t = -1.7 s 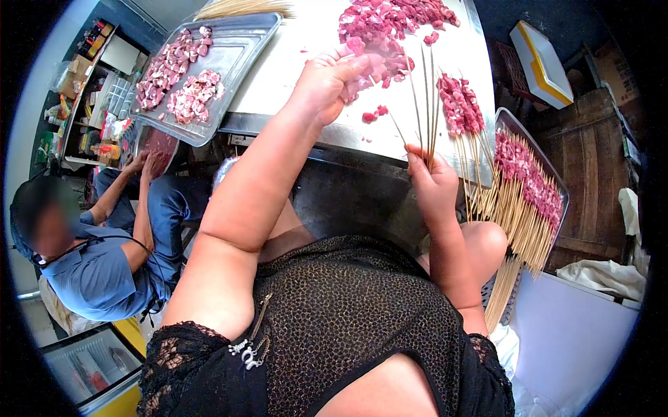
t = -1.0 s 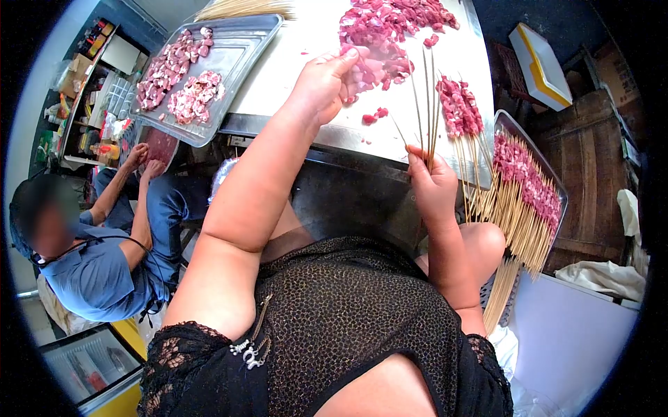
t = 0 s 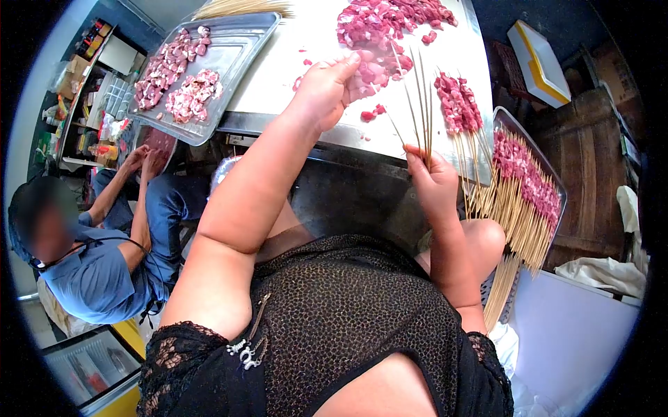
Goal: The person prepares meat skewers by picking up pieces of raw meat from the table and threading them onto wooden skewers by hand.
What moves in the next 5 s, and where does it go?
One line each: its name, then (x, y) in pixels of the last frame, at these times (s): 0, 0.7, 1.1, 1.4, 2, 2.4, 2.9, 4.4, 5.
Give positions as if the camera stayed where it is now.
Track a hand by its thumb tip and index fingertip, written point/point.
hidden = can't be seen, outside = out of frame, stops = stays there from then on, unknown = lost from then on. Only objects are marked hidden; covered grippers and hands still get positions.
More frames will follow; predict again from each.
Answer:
bunch of wooden skewers: (424, 113) (426, 113) (456, 106) (450, 106) (438, 110) (438, 112) (436, 111) (422, 116) (434, 107)
single wooden skewer: (388, 113) (388, 103) (420, 98) (411, 99) (398, 99) (398, 99) (397, 102) (378, 109) (390, 99)
red meat chunk: (361, 57) (390, 108) (422, 111) (416, 114) (405, 118) (406, 118) (404, 119) (391, 128) (399, 115)
pale fatty meat piece: hidden hidden hidden hidden hidden (332, 59) (334, 57) (352, 52) (373, 77)
left hand: (354, 56)/(370, 58) (386, 86)/(394, 93) (390, 87)/(393, 78) (340, 83)/(340, 78) (334, 62)/(335, 45) (328, 70)/(337, 59) (333, 67)/(334, 60) (356, 62)/(365, 55) (375, 89)/(380, 85)
right hand: (410, 157)/(408, 148) (405, 153)/(399, 145) (431, 141)/(425, 132) (426, 146)/(420, 136) (418, 149)/(411, 140) (417, 150)/(411, 142) (417, 149)/(410, 141) (408, 157)/(404, 148) (415, 145)/(408, 138)

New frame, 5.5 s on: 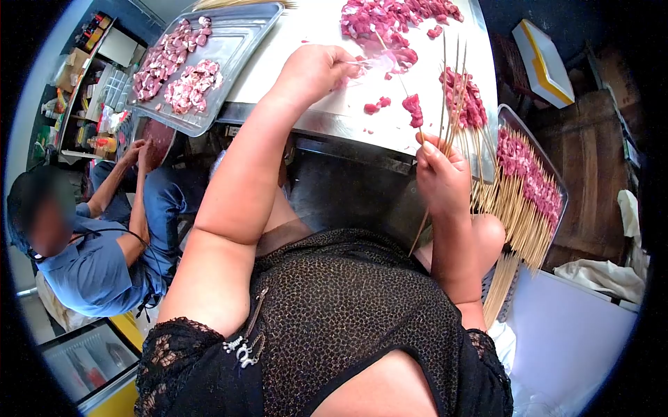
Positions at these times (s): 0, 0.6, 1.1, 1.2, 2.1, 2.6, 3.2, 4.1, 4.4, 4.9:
bunch of wooden skewers: (452, 102) (468, 110) (423, 109) (428, 109) (439, 106) (439, 107) (464, 106) (470, 109) (472, 108) (478, 109)
single wooden skewer: (405, 90) (432, 84) (391, 95) (395, 92) (392, 84) (395, 88) (423, 83) (431, 84) (433, 83) (439, 85)
red meat chunk: (413, 111) (435, 105) (396, 108) (399, 108) (400, 102) (402, 103) (426, 95) (433, 99) (436, 99) (441, 99)
pale fatty meat piece: (391, 59) (427, 55) (381, 67) (388, 71) (388, 72) (390, 80) (417, 70) (426, 71) (430, 72) (435, 73)
small red meat piece: hidden hidden hidden hidden (324, 45) (328, 24) (323, 27) hidden hidden hidden
left hand: (353, 68)/(352, 68) (344, 62)/(343, 49) (382, 64)/(394, 66) (393, 71)/(404, 75) (319, 52)/(319, 46) (329, 37)/(328, 42) (327, 33)/(326, 25) (368, 48)/(367, 45) (384, 73)/(375, 66) (372, 78)/(374, 72)
right hand: (428, 144)/(420, 135) (441, 141)/(435, 129) (415, 152)/(411, 142) (414, 153)/(410, 143) (419, 149)/(414, 138) (420, 149)/(415, 139) (435, 144)/(431, 133) (440, 150)/(436, 137) (443, 149)/(440, 135) (448, 150)/(443, 137)

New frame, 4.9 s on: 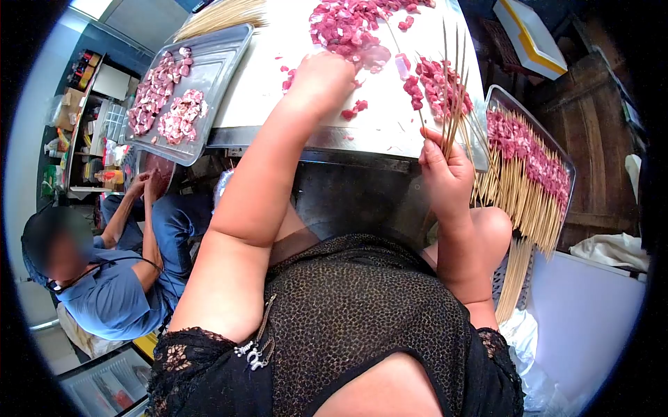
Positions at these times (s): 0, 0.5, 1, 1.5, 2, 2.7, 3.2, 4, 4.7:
bunch of wooden skewers: (454, 96) (446, 96) (443, 98) (414, 108) (418, 106) (413, 107) stops
single wooden skewer: (409, 79) (402, 81) (401, 82) (368, 98) (372, 96) (370, 97) (367, 98) stops
red meat chunk: (413, 93) (408, 95) (405, 95) (377, 112) (381, 110) (380, 111) (377, 112) stops
pale fatty meat piece: (403, 67) (396, 70) (394, 69) (361, 90) (364, 89) (361, 90) (359, 91) stops
left hand: (345, 84)/(346, 77) (341, 60)/(347, 55) (344, 106)/(342, 103) (315, 47)/(332, 46) (313, 43)/(326, 44) (322, 48)/(335, 50) (318, 46)/(331, 46) (326, 50)/(343, 48) (331, 54)/(344, 47)
right hand: (428, 145)/(422, 131) (423, 147)/(418, 134) (423, 147)/(417, 134) (404, 155)/(398, 145) (410, 155)/(404, 145) (411, 152)/(408, 142) (408, 152)/(404, 142) (404, 153)/(400, 144) (400, 154)/(393, 145)

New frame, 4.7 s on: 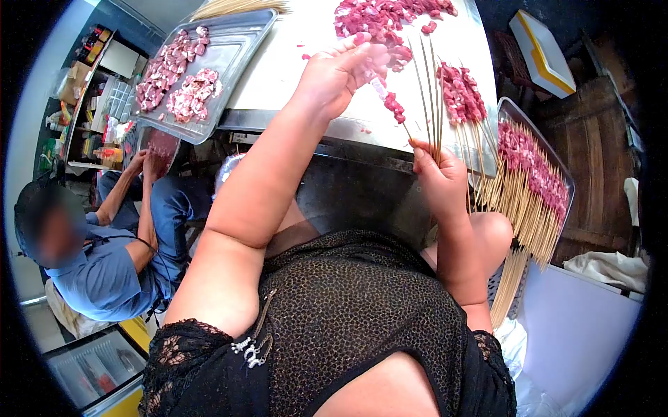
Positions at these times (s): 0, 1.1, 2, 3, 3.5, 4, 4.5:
bunch of wooden skewers: (433, 104) (430, 101) (418, 112) (475, 155) (420, 97) (433, 103) (434, 103)
pink meat piece: (362, 40) (357, 33) (367, 54) hidden hidden hidden hidden
left hand: (363, 46)/(374, 41) (347, 37)/(364, 33) (369, 50)/(386, 61) (355, 70)/(356, 62) (344, 34)/(353, 38) (351, 40)/(361, 37) (359, 48)/(368, 45)
right hand: (417, 151)/(411, 143) (416, 148)/(411, 139) (405, 158)/(399, 148) (449, 187)/(428, 188) (421, 142)/(412, 147) (416, 148)/(414, 143) (418, 149)/(418, 142)

